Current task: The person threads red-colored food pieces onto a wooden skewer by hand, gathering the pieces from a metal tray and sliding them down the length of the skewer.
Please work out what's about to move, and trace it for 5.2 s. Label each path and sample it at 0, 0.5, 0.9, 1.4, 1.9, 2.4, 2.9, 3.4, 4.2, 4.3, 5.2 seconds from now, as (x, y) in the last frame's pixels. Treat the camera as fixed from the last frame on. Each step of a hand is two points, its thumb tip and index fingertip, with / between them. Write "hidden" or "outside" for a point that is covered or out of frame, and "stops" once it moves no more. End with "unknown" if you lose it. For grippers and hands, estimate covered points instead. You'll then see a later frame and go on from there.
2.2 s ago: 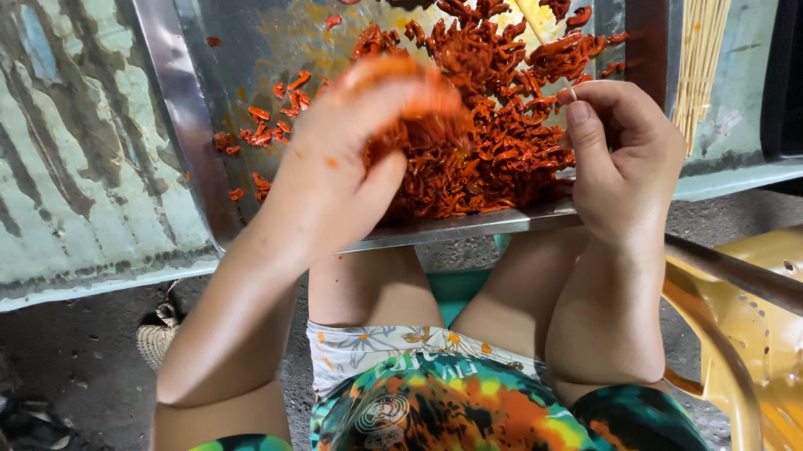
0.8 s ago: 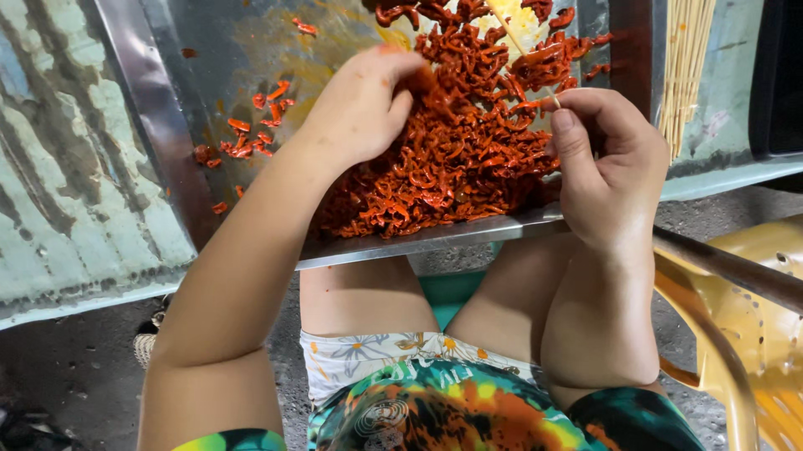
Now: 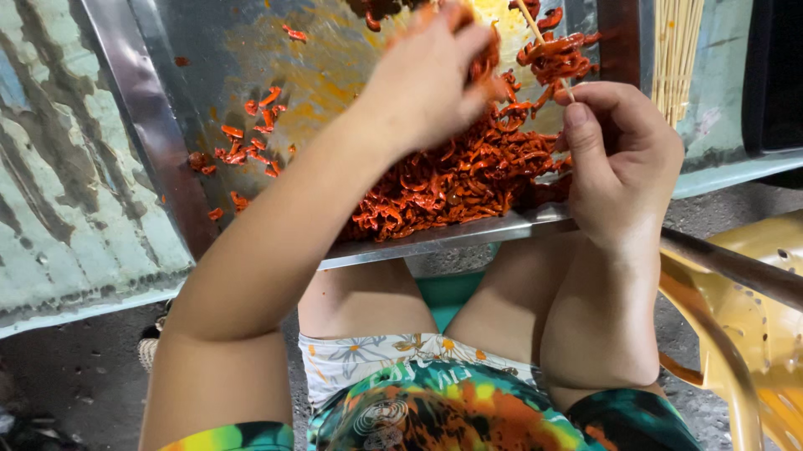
wooden skewer with red food pieces: (543, 45) (531, 52) (527, 51) (516, 58) (502, 62) (489, 71) (501, 69) (492, 79) (486, 78) (484, 85) (419, 140)
pile of red food pieces: (458, 169) (435, 171) (430, 159) (419, 158) (434, 154) (420, 150) (415, 157) stops
left hand: (493, 90)/(487, 45) (366, 149)/(375, 97) (413, 110)/(426, 35) (351, 149)/(338, 101) (402, 147)/(394, 86) (328, 161)/(353, 117) (317, 166)/(323, 150) (361, 153)/(355, 137) (443, 188)/(441, 172) (430, 168)/(427, 158) (342, 135)/(348, 117)
right hand: (570, 104)/(567, 103) (563, 107)/(557, 108) (557, 106)/(553, 107) (547, 112)/(544, 113) (536, 117)/(534, 115) (526, 119)/(523, 112) (528, 116)/(520, 121) (524, 125)/(516, 120) (528, 125)/(525, 117) (527, 128)/(524, 121) (488, 168)/(484, 151)

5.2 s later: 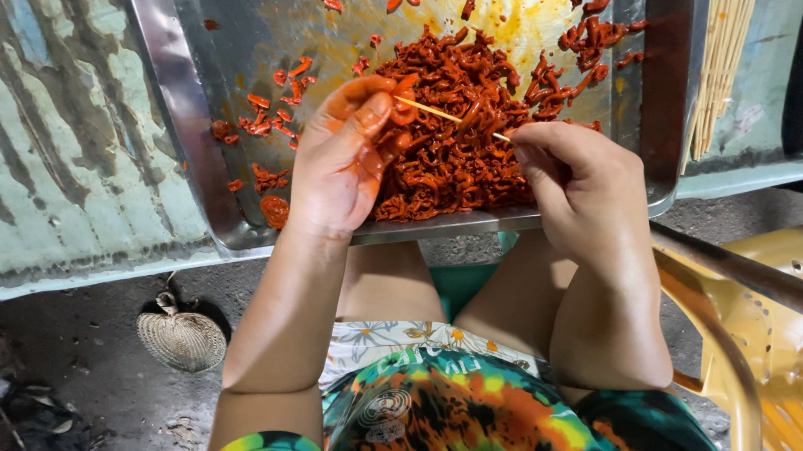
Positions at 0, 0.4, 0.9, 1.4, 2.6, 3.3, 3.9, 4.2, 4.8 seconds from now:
wooden skewer with red food pieces: (452, 118) (453, 119) (450, 119) (452, 122) (450, 123) (448, 120) (536, 65) (520, 77) (491, 87)
red food piece: (403, 103) (397, 98) (390, 99) (396, 98) (412, 103) (461, 117) hidden hidden hidden
left hand: (372, 107)/(379, 88) (376, 111)/(377, 90) (381, 110)/(374, 90) (373, 111)/(370, 90) (401, 120)/(399, 97) (469, 139)/(446, 85) (498, 162)/(506, 134) (494, 144)/(497, 133) (425, 188)/(429, 168)
right hand: (523, 152)/(520, 134) (524, 152)/(522, 134) (520, 155)/(518, 137) (522, 158)/(521, 138) (519, 155)/(517, 140) (514, 153)/(516, 136) (590, 121)/(591, 113) (579, 124)/(582, 115) (548, 127)/(550, 124)

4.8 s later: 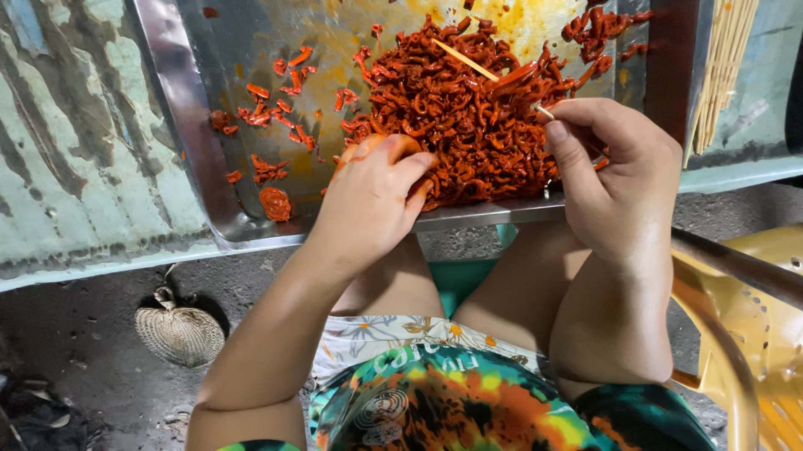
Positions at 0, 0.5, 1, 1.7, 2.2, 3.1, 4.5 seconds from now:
wooden skewer with red food pieces: (494, 78) (458, 107) (434, 127) (435, 128) (462, 108) (479, 95) (572, 42)
pile of red food pieces: (452, 119) (452, 119) (452, 119) (452, 119) (452, 119) (452, 119) (491, 121)
red food piece: hidden (379, 114) (375, 111) (378, 102) (464, 110) hidden hidden
left hand: (426, 182)/(429, 161) (384, 131)/(376, 112) (346, 114)/(356, 95) (365, 118)/(359, 97) (447, 140)/(443, 105) (406, 138)/(406, 123) (491, 64)/outside
right hand: (553, 119)/(555, 117) (526, 148)/(523, 132) (506, 160)/(499, 141) (506, 158)/(500, 142) (537, 149)/(532, 126) (548, 136)/(551, 128) (623, 104)/(627, 91)

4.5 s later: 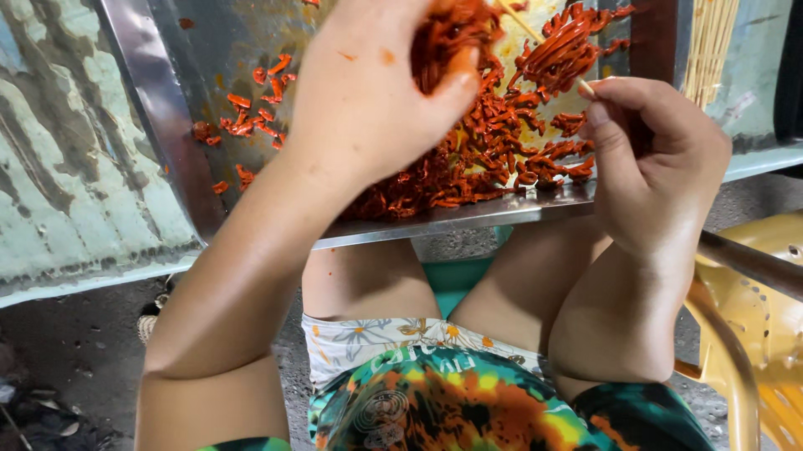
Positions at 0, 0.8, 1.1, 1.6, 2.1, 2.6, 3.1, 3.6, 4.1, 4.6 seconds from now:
wooden skewer with red food pieces: (542, 44) (516, 59) (517, 54) (519, 53) (514, 57) (515, 55) (527, 46) (529, 46) (510, 61) (493, 71)
pile of red food pieces: (464, 125) (439, 121) (460, 128) (461, 121) (472, 125) (453, 125) (453, 133) (458, 124) (425, 137) (425, 137)
left hand: (461, 70)/(448, 5) (384, 138)/(385, 115) (450, 79)/(439, 62) (434, 67)/(441, 30) (457, 97)/(462, 79) (433, 69)/(419, 41) (465, 115)/(467, 59) (401, 152)/(447, 109) (357, 137)/(361, 112) (409, 184)/(404, 170)
right hand: (596, 103)/(599, 90) (570, 116)/(572, 101) (576, 113)/(582, 101) (580, 114)/(582, 104) (578, 116)/(580, 106) (577, 117)/(579, 108) (589, 115)/(588, 102) (584, 112)/(588, 102) (568, 118)/(569, 109) (552, 122)/(555, 112)

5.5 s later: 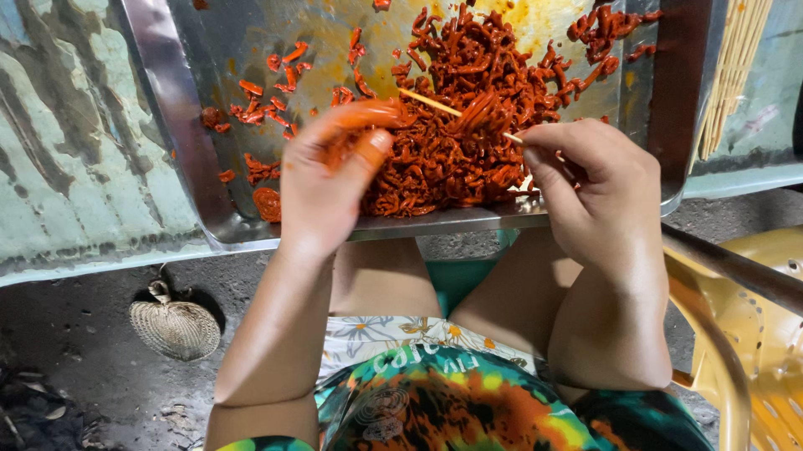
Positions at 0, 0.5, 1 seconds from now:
left hand: (383, 134)/(381, 112) (337, 115)/(333, 103) (331, 124)/(323, 114)

